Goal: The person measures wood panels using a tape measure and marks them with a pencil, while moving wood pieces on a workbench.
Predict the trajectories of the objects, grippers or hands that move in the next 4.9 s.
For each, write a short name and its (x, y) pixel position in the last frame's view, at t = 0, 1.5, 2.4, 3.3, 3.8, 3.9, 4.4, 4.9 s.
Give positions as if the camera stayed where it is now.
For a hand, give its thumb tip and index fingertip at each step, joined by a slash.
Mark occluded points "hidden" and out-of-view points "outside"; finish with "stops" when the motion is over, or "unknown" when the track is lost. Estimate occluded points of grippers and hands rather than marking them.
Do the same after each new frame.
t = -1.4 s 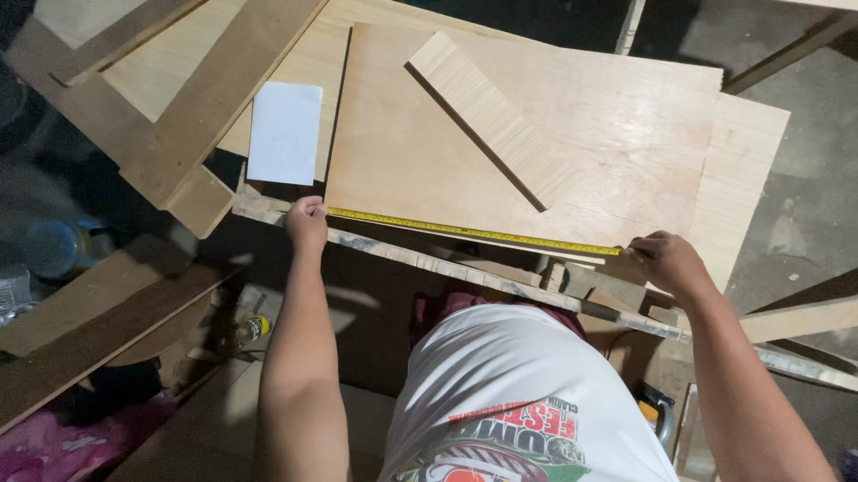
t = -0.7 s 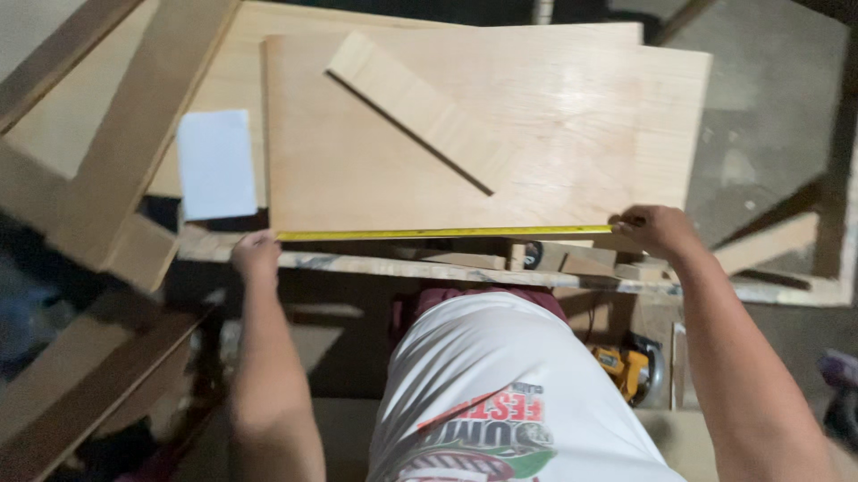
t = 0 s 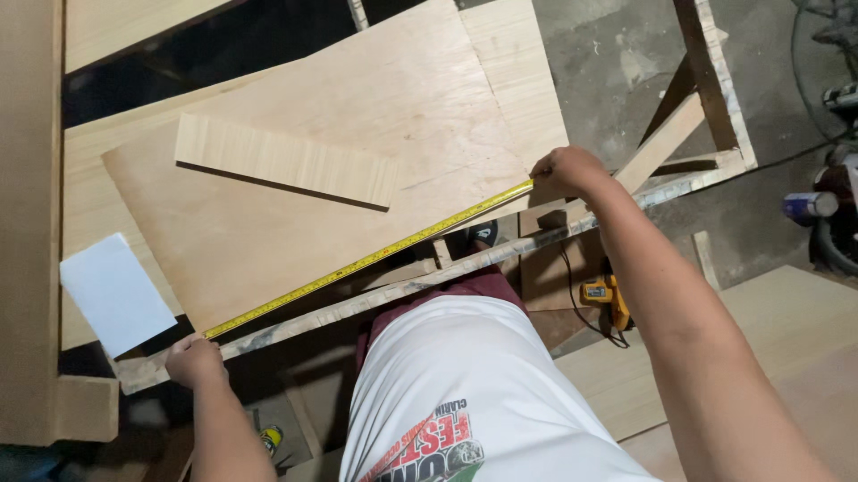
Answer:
yellow tape measure: (375, 256) (389, 243) stops
left hand: (196, 338)/(196, 333) (520, 230)/(512, 192) (520, 231)/(512, 191) (516, 232)/(505, 192) stops

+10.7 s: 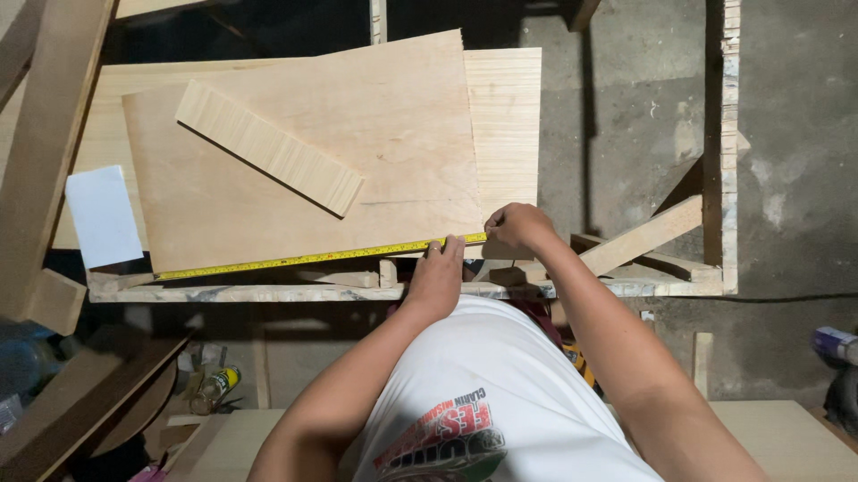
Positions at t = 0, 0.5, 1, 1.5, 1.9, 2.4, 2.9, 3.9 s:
left hand: (456, 279)/(458, 243) (455, 272)/(459, 243) (453, 268)/(459, 243) (454, 268)/(458, 244) (454, 268)/(457, 243) (457, 258)/(458, 241) stops

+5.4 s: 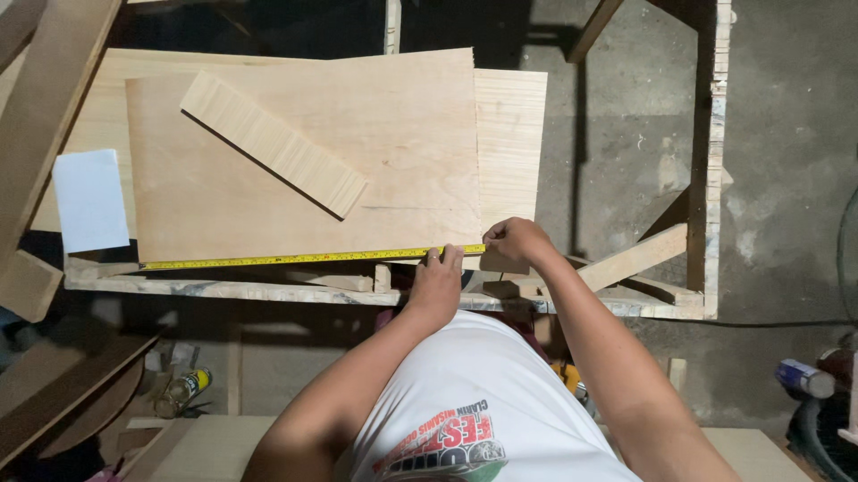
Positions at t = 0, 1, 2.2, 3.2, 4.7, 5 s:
yellow tape measure: (319, 257) (324, 256) (323, 256) (322, 256) (339, 267) (290, 285)
left hand: (455, 284)/(456, 254) (448, 285)/(458, 250) (452, 288)/(455, 252) (452, 286)/(456, 253) (333, 269)/(336, 272) (389, 269)/(385, 274)
right hand: (490, 244)/(487, 242) (491, 245)/(487, 243) (492, 244)/(488, 241) (489, 245)/(487, 244) (466, 244)/(462, 243) (418, 271)/(412, 276)

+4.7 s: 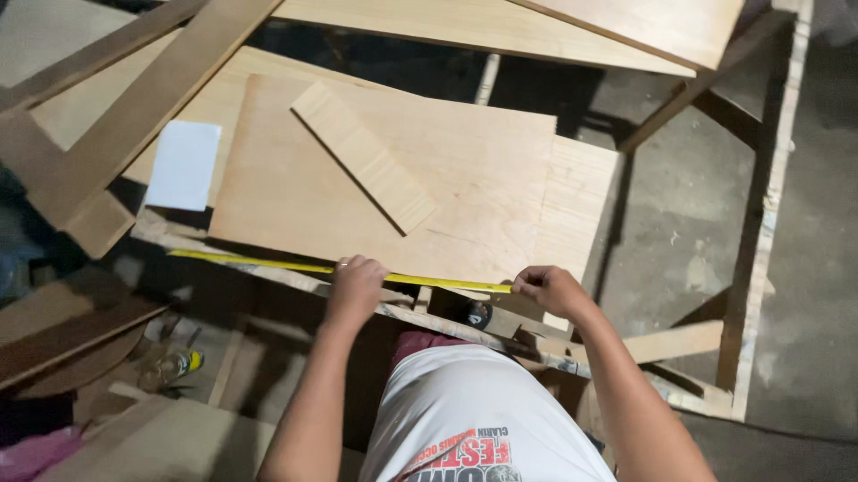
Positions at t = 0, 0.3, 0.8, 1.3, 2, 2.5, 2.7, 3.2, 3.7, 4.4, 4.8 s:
yellow tape measure: (391, 277) (343, 280) (365, 278) (338, 260) (329, 253) (333, 258) (320, 255) (292, 236) (284, 257) (356, 255) (392, 220)
short narrow pale wooden board: (363, 158) (363, 158) (363, 158) (363, 158) (363, 158) (363, 158) (363, 158) (363, 158) (370, 151) (381, 187) (564, 202)
left hand: (382, 278)/(384, 282) (435, 291)/(429, 296) (355, 276)/(354, 281) (330, 259)/(334, 265) (312, 246)/(316, 252) (321, 251)/(325, 256) (318, 253)/(323, 254) (291, 225)/(317, 226) (287, 228)/(292, 239) (371, 231)/(378, 233) (408, 219)/(403, 204)
right hand: (517, 287)/(512, 285) (464, 300)/(456, 303) (452, 286)/(451, 285) (353, 265)/(358, 268) (330, 256)/(337, 257) (333, 256)/(338, 255) (318, 251)/(325, 247) (287, 214)/(309, 212) (403, 215)/(416, 175) (418, 257)/(426, 233) (521, 291)/(544, 277)

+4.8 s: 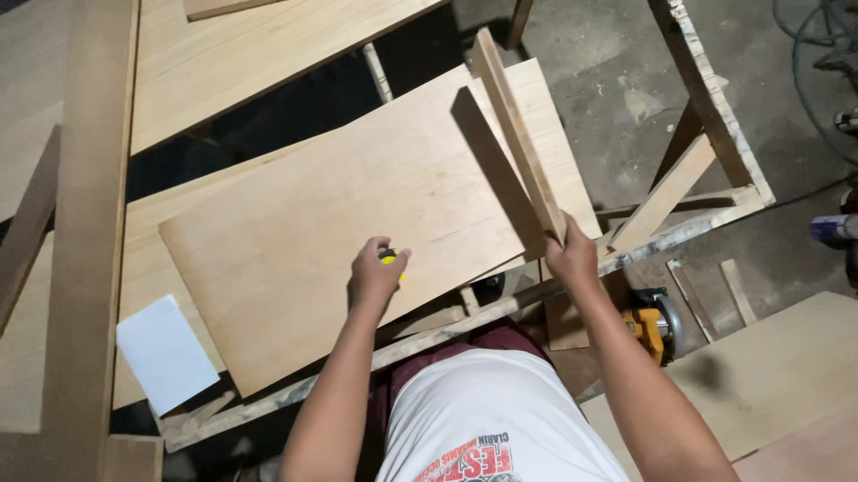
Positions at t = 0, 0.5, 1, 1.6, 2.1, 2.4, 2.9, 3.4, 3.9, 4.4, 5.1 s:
yellow tape measure: (391, 264) (379, 251) stops
short narrow pale wooden board: (520, 137) (494, 147) (498, 164) (492, 156) (489, 153) (485, 153) (486, 153) (486, 155) (486, 152) (486, 151) (486, 143)
left hand: (408, 254)/(389, 243) (446, 152)/(430, 143) (477, 61)/(462, 65) (475, 54)/(465, 62) (478, 45)/(473, 58) (478, 46)/(474, 60) (477, 44)/(480, 60) (474, 45)/(475, 61) (473, 44)/(468, 60) (474, 44)/(468, 60) (473, 52)/(463, 57)
right hand: (544, 237)/(553, 210) (536, 243)/(539, 210) (544, 259)/(547, 235) (551, 257)/(547, 230) (550, 248)/(546, 230) (545, 251)/(541, 232) (547, 250)/(541, 229) (547, 251)/(542, 231) (551, 249)/(549, 229) (550, 250)/(548, 231) (531, 225)/(536, 205)

